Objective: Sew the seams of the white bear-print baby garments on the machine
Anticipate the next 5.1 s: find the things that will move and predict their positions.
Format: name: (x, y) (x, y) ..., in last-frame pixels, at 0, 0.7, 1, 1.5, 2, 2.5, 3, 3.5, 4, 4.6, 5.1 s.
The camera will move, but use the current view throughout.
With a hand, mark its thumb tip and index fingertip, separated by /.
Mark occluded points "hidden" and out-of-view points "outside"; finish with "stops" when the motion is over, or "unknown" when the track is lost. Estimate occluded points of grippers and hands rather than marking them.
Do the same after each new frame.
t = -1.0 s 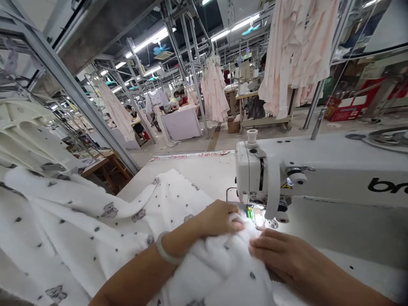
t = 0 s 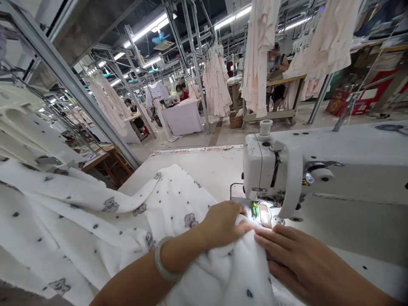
white bear-print baby garment: (182, 225) (182, 226) (183, 222) (185, 220) (186, 226) (184, 236) (187, 235) (186, 221) (186, 230) (183, 225) (181, 224)
left hand: (251, 225)/(246, 219) (249, 221)/(246, 221) (248, 210)/(247, 212) (247, 207)/(244, 210) (246, 231)/(255, 226) (242, 281)/(249, 253) (258, 271)/(272, 257) (250, 237)/(259, 230) (236, 235)/(249, 225) (254, 222)/(248, 228) (244, 225)/(249, 229)
right hand: (267, 256)/(251, 237) (265, 256)/(253, 234) (264, 241)/(252, 227) (266, 239)/(254, 222) (274, 237)/(264, 237) outside/(257, 284) (282, 294)/(264, 289) (286, 261)/(254, 252) (275, 235)/(269, 232) (266, 237)/(260, 232) (265, 245)/(257, 241)

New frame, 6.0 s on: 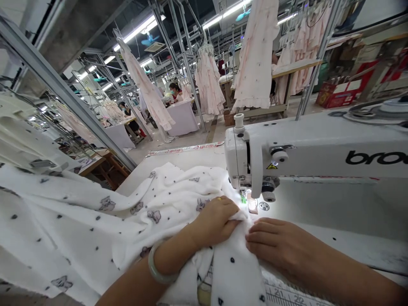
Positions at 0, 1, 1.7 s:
left hand: (236, 219)/(238, 225) (237, 211)/(233, 219) (234, 221)/(246, 212)
right hand: (257, 248)/(246, 258) (254, 237)/(245, 241) (257, 220)/(251, 215)

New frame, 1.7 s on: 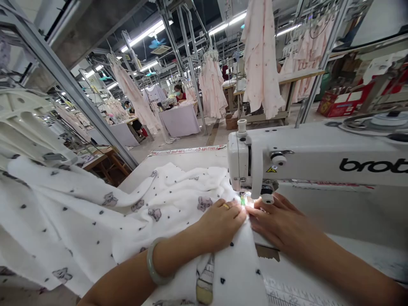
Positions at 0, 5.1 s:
right hand: (255, 221)/(249, 217) (255, 272)/(253, 290)

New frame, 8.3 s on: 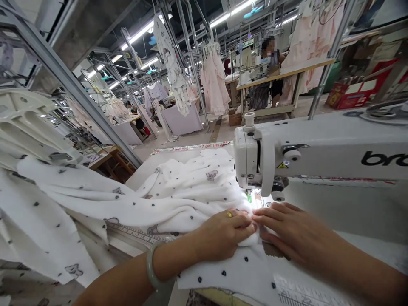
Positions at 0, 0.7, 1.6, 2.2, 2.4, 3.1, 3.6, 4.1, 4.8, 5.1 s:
white bear-print baby garment: (186, 208) (186, 199) (187, 198) stops
left hand: (238, 234)/(257, 228) (235, 210)/(252, 208) (245, 221)/(252, 216) (222, 208)/(236, 204) (229, 208)/(230, 212) (245, 240)/(259, 231) (242, 217)/(252, 212) (233, 218)/(237, 217) (250, 236)/(249, 233) (254, 226)/(245, 230)
right hand: (264, 230)/(253, 224) (263, 218)/(254, 206) (265, 219)/(256, 214) (263, 247)/(245, 234) (265, 261)/(250, 259) (275, 287)/(264, 287) (268, 269)/(245, 237) (265, 240)/(261, 243) (267, 246)/(272, 255) (265, 247)/(269, 253)

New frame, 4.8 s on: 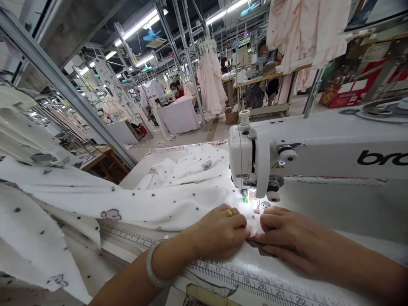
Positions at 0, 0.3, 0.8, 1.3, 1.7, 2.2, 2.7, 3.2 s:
left hand: (246, 237)/(245, 234) (249, 227)/(240, 231) (248, 232)/(247, 231) (245, 237)/(248, 232) (244, 235)/(248, 234) (244, 231)/(245, 222) (245, 227)/(247, 212) (242, 220)/(246, 207)
right hand: (262, 247)/(268, 256) (261, 249)/(264, 254) (265, 250)/(269, 257) (266, 221)/(252, 215) (262, 226)/(248, 220) (261, 228)/(244, 214) (259, 227)/(246, 212) (257, 227)/(246, 205)

